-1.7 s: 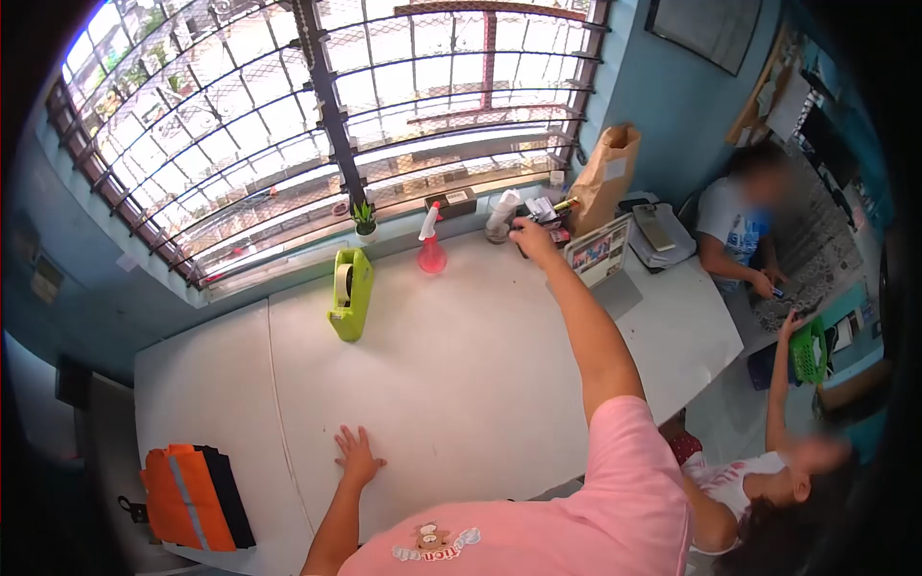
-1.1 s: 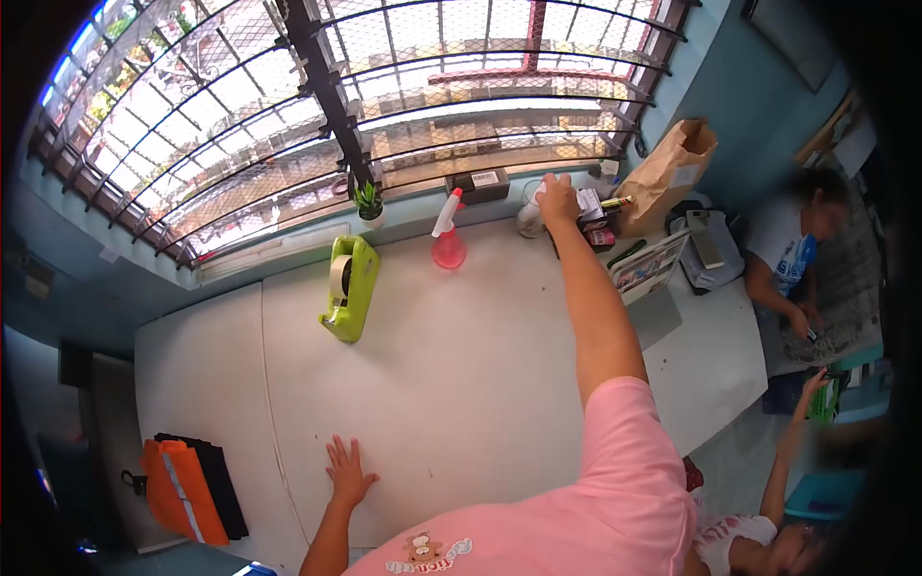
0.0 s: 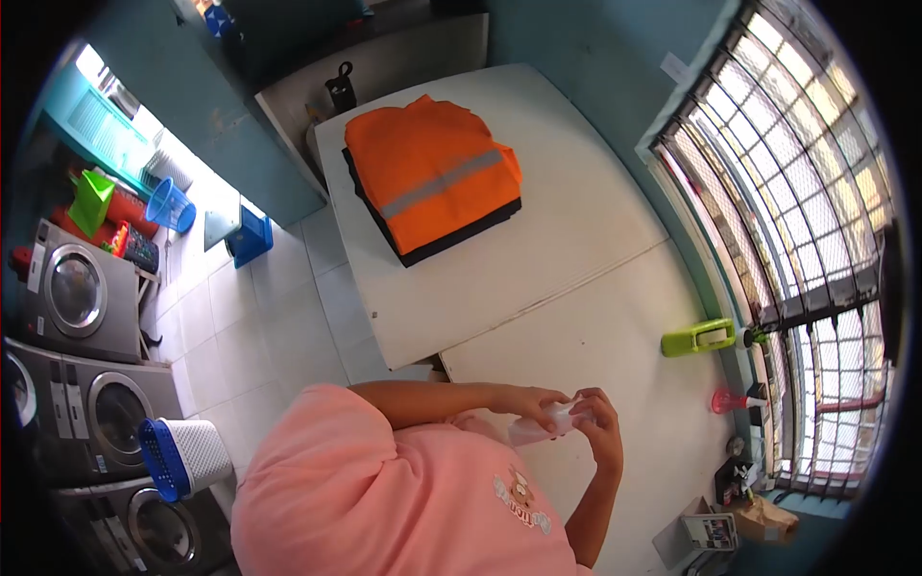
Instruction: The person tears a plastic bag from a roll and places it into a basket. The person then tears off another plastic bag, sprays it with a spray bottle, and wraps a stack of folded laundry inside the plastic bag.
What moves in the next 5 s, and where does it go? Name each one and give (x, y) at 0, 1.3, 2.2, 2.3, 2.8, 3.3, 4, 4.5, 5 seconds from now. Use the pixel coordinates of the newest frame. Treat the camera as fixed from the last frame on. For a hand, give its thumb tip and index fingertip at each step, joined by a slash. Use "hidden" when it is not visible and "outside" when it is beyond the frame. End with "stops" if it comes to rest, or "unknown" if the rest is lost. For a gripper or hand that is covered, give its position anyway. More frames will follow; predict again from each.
small roll of clear plastic bags: (545, 423) (509, 364) (548, 371) (548, 370) (541, 370) (535, 365) (531, 363) (601, 431) (774, 473)
left hand: (553, 432)/(570, 414) (507, 344)/(505, 342) (533, 318)/(531, 316) (532, 320)/(531, 320) (523, 342)/(523, 344) (523, 350)/(522, 353) (528, 351)/(530, 339) (590, 410)/(602, 393) (601, 412)/(618, 378)
right hand: (577, 423)/(576, 409) (527, 361)/(521, 355) (570, 371)/(550, 354) (567, 373)/(554, 357) (544, 367)/(550, 362) (554, 358)/(551, 361) (544, 356)/(554, 358) (609, 432)/(617, 419) (776, 469)/(779, 480)

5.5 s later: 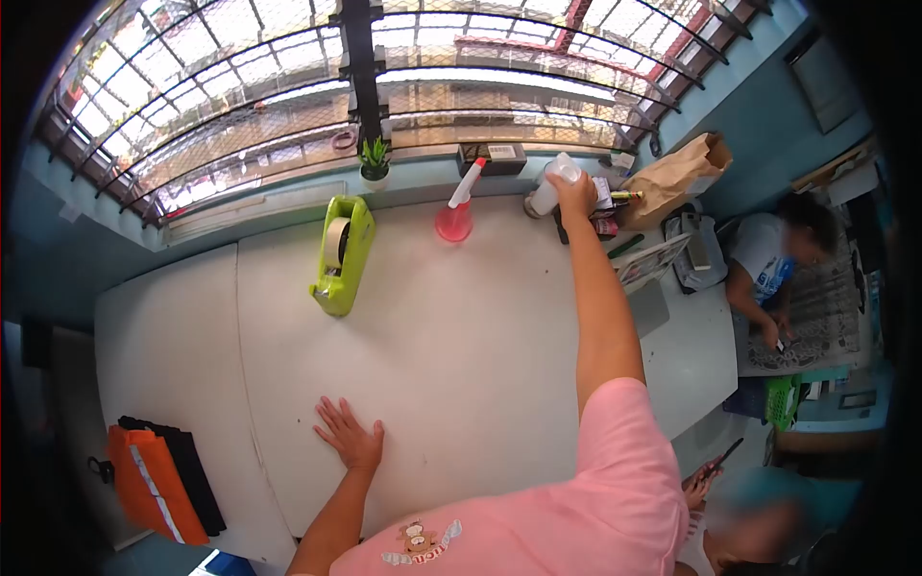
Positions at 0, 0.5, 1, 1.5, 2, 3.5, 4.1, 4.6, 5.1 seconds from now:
round dark gray laundry basket: hidden hidden (430, 505) (448, 447) (439, 454) (397, 520) stops
large loose roll of white plastic bags: hidden hidden hidden hidden (445, 455) (421, 523) (427, 519) (435, 539) (437, 548)
blue plastic bag: hidden hidden hidden hidden (389, 494) (389, 494) (389, 494) (397, 502) (396, 517)
right hand: (547, 174)/(578, 169) (392, 494)/(382, 491) outside (441, 451)/(437, 442) (434, 475)/(424, 466) (402, 499)/(397, 494) (407, 489)/(408, 481) (406, 490)/(405, 481) (420, 504)/(410, 494)

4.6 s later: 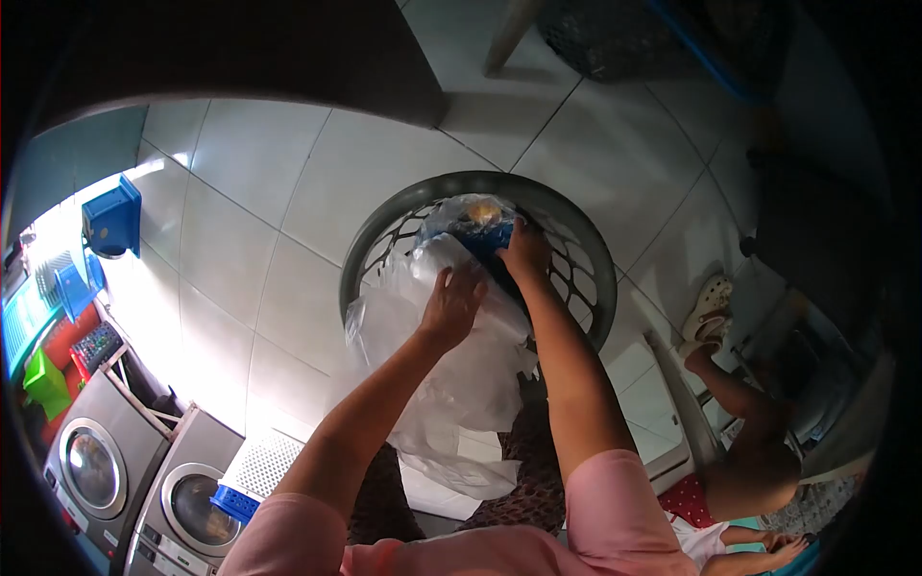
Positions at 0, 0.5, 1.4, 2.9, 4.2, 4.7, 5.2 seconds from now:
large loose roll of white plastic bags: (439, 346) (430, 364) (426, 365) (464, 336) (442, 397) (449, 345) (508, 413)
blue plastic bag: (490, 245) (500, 281) (517, 344) (583, 349) (545, 276) stops
left hand: (473, 299)/(483, 281) (465, 319)/(472, 307) (464, 334)/(471, 321) (508, 290)/(504, 248) (461, 477)/(487, 468) (389, 238)/(413, 229) (368, 453)/(380, 435)
right hand: (503, 235)/(517, 220) (545, 289)/(548, 255) (477, 298)/(486, 290) (652, 322)/(639, 297) (496, 401)/(515, 364) (503, 362)/(545, 308) (618, 443)/(616, 431)

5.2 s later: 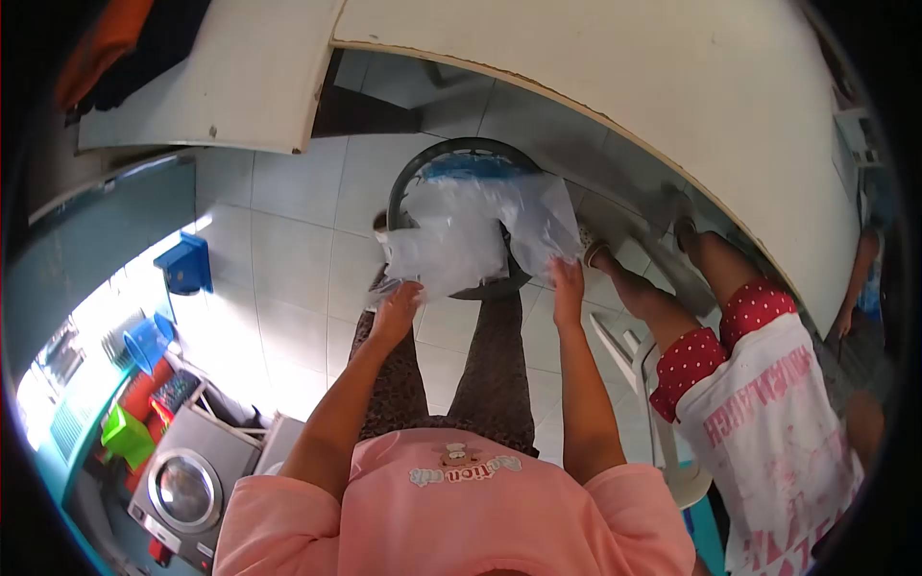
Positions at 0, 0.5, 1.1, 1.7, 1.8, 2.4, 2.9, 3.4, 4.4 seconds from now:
large loose roll of white plastic bags: (468, 235) (435, 271) (451, 260) (455, 277) (455, 277) (455, 277) hidden hidden hidden
left hand: (412, 294)/(416, 278) (348, 301)/(352, 301) (431, 266)/(434, 252) (318, 193)/(333, 164) (304, 146)/(274, 84) (331, 142)/(301, 60) (327, 147)/(299, 65) outside outside
right hand: (558, 258)/(560, 256) (448, 382)/(446, 380) (472, 309)/(472, 301) (478, 315)/(497, 305) (468, 334)/(479, 322) (428, 276)/(433, 262) (569, 317)/(568, 303) unknown

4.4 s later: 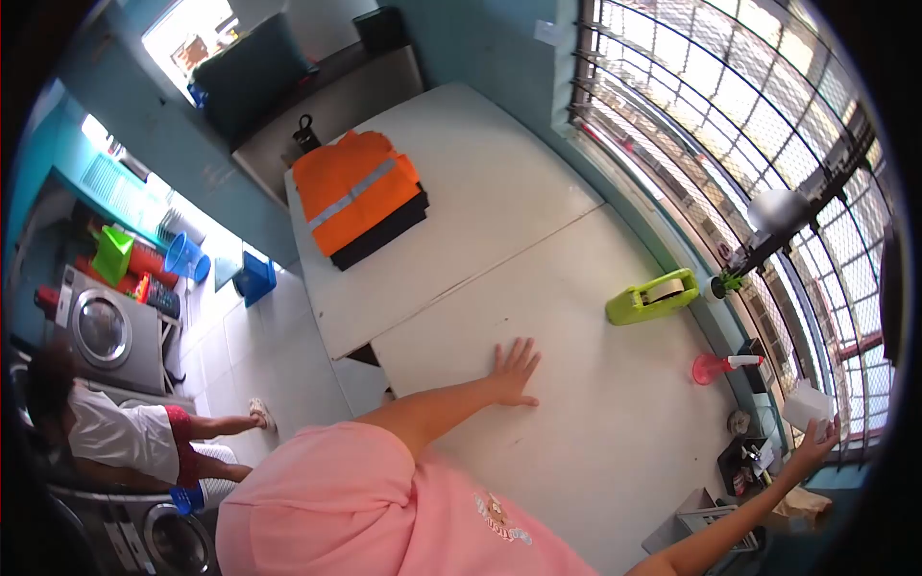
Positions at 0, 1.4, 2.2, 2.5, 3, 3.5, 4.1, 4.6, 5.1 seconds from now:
small roll of clear plastic bags: (808, 409) (444, 346) (474, 383) (473, 387) (444, 375) (459, 381) (464, 380) (469, 390) (481, 392)
clear plastic bag: hidden (350, 290) (341, 296) (348, 299) (352, 336) (384, 354) (383, 350) (380, 349) (379, 344)
left hand: (537, 405)/(536, 353) (345, 279)/(339, 230) (272, 227)/(249, 197) (250, 217)/(233, 196) (398, 322)/(403, 285) (392, 346)/(394, 345) (371, 332)/(372, 330) (358, 322)/(359, 321) (351, 317)/(351, 315)
right hand: (818, 421)/(832, 416) (449, 323)/(441, 319) (477, 361)/(475, 361) (468, 365)/(483, 355) (438, 357)/(444, 340) (459, 362)/(454, 356) (456, 369)/(462, 352) (470, 367)/(476, 361) (481, 369)/(483, 364)

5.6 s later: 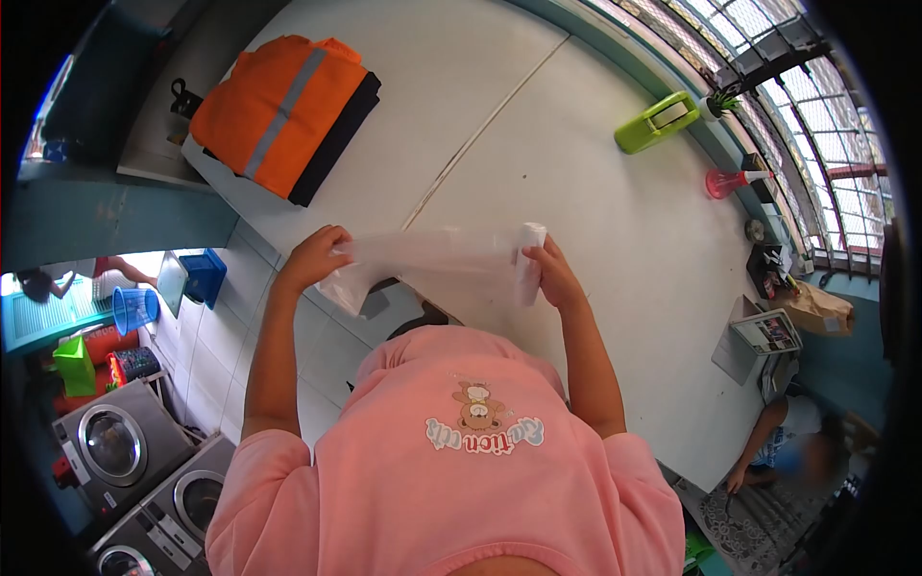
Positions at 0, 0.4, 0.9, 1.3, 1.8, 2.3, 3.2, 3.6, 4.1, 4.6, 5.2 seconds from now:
small roll of clear plastic bags: (529, 264) (522, 261) (524, 261) (525, 257) (512, 258) (569, 254) (794, 242) (812, 236) hidden hidden hidden
clear plastic bag: (411, 261) (460, 285) (462, 278) (463, 282) (475, 296) (470, 250) (523, 277) (512, 247) (400, 267) (216, 363) (177, 328)
left hand: (352, 258)/(346, 241) (449, 285)/(447, 261) (444, 275)/(435, 269) (442, 279)/(426, 278) (462, 266)/(455, 268) (441, 239)/(434, 244) (509, 263)/(497, 260) (487, 245)/(481, 250) (385, 304)/(388, 298) (242, 377)/(241, 364) (164, 352)/(163, 349)
right hand: (528, 248)/(524, 234) (505, 251)/(513, 233) (514, 236)/(524, 226) (511, 245)/(520, 231) (502, 234)/(513, 232) (578, 219)/(574, 221) (800, 233)/(812, 240) (833, 224)/(830, 213) unknown

